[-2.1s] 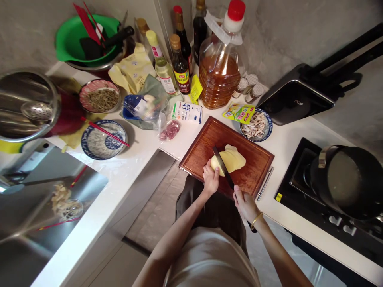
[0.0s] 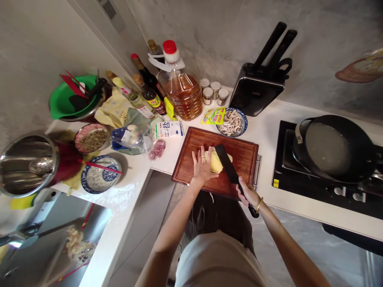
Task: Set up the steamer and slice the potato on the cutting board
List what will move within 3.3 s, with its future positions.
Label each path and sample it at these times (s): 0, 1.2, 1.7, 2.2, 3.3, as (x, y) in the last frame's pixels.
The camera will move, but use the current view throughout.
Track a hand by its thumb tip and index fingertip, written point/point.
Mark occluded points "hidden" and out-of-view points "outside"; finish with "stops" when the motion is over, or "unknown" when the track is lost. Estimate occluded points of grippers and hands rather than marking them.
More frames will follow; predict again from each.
black kitchen knife: (231, 171) (238, 162) (240, 163) (242, 164) (227, 163)
left hand: (218, 174)/(210, 148) (222, 151)/(222, 145) (217, 151)/(218, 149) (231, 170)/(229, 155) (226, 168)/(218, 154)
right hand: (240, 177)/(239, 192) (244, 169)/(243, 186) unknown

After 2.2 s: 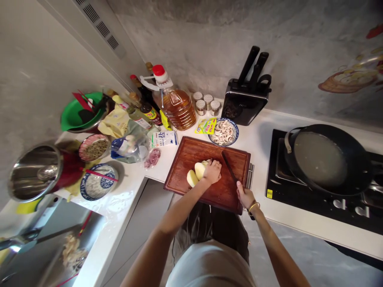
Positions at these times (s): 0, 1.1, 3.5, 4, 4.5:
black kitchen knife: (232, 173) (218, 172) stops
left hand: (221, 179)/(220, 164) (216, 177)/(210, 163) (214, 175)/(212, 166) stops
right hand: (238, 181)/(238, 198) (223, 178)/(223, 184) (224, 178)/(227, 193) (226, 179)/(229, 195) (223, 179)/(228, 194)

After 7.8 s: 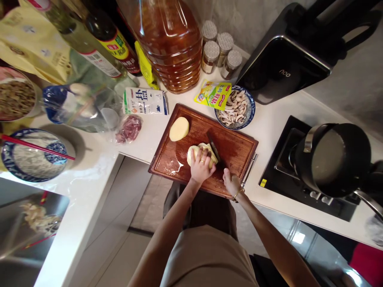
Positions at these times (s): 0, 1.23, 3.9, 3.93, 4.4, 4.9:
right hand: (225, 168)/(225, 184) (229, 172)/(230, 188) (224, 167)/(224, 183) (225, 168)/(224, 184) (228, 173)/(229, 191) (227, 168)/(227, 184)

